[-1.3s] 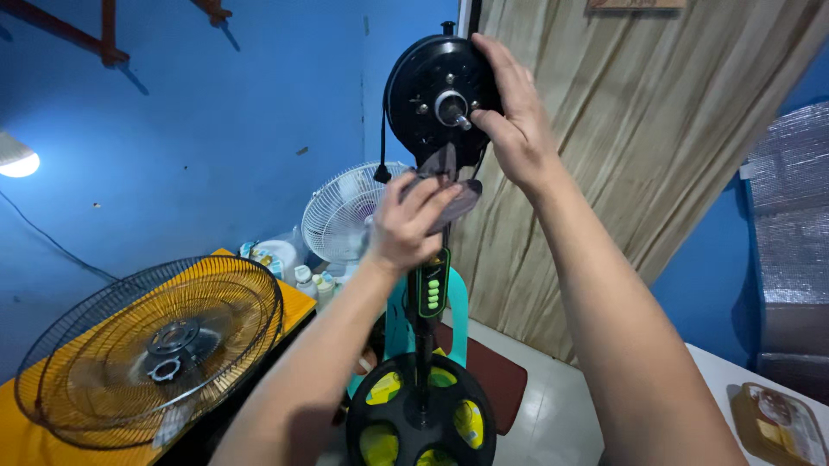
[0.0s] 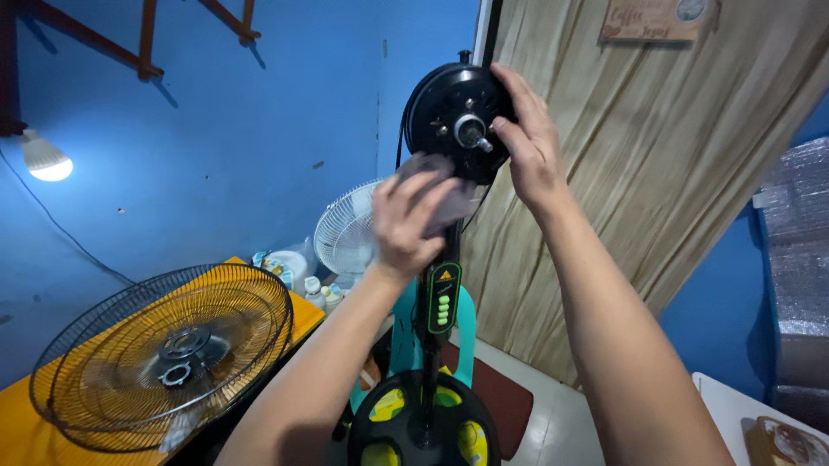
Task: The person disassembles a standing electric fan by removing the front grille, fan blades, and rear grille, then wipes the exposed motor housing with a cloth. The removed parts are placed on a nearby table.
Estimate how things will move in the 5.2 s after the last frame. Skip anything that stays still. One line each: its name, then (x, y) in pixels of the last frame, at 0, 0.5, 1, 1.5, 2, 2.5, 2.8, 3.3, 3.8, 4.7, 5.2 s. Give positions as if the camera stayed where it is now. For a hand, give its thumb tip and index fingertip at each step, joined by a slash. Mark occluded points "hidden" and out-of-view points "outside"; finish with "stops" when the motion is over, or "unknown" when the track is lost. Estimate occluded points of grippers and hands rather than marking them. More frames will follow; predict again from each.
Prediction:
gray cleaning cloth: (438, 189) (416, 233) (499, 208) (458, 213) (446, 213) (445, 233) (459, 200) (464, 189) (441, 215) (424, 303) (434, 322)
left hand: (440, 227)/(449, 186) (412, 226)/(405, 203) (439, 226)/(425, 192) (427, 191)/(418, 167) (415, 189)/(421, 185) (413, 191)/(418, 194) (413, 192)/(418, 195) (411, 186)/(418, 183) (416, 184)/(424, 186) (412, 225)/(414, 223) (410, 229)/(414, 217)
right hand: (499, 127)/(499, 69) (499, 153)/(516, 105) (510, 210)/(533, 175) (460, 231)/(466, 192) (447, 235)/(446, 202) (449, 247)/(450, 213) (463, 212)/(481, 183) (463, 194)/(482, 167) (438, 229)/(459, 204) (423, 315)/(409, 292) (437, 339)/(423, 311)

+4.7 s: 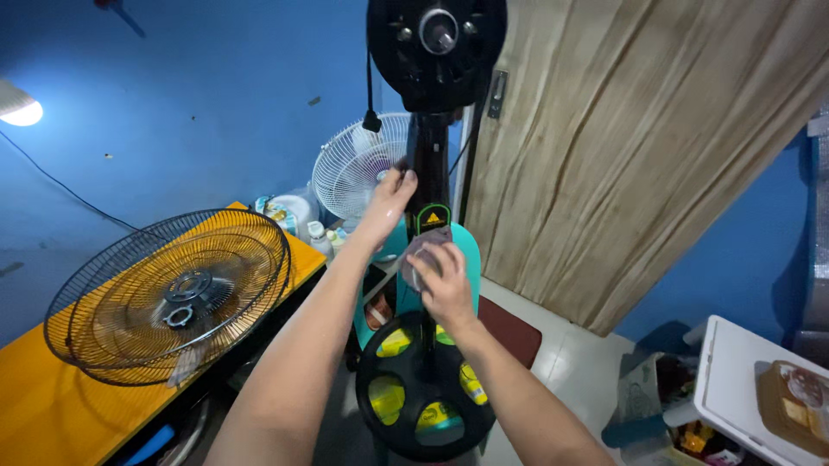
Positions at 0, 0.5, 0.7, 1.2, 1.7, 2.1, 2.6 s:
gray cleaning cloth: (425, 258) (437, 277) (439, 240) (460, 268) (458, 260) (463, 287) (447, 225)
right hand: (424, 270)/(409, 246) (440, 295)/(424, 266) (441, 261)/(439, 229) (450, 292)/(454, 264) (454, 285)/(453, 255) (462, 284)/(471, 260) (469, 184)/(467, 176)

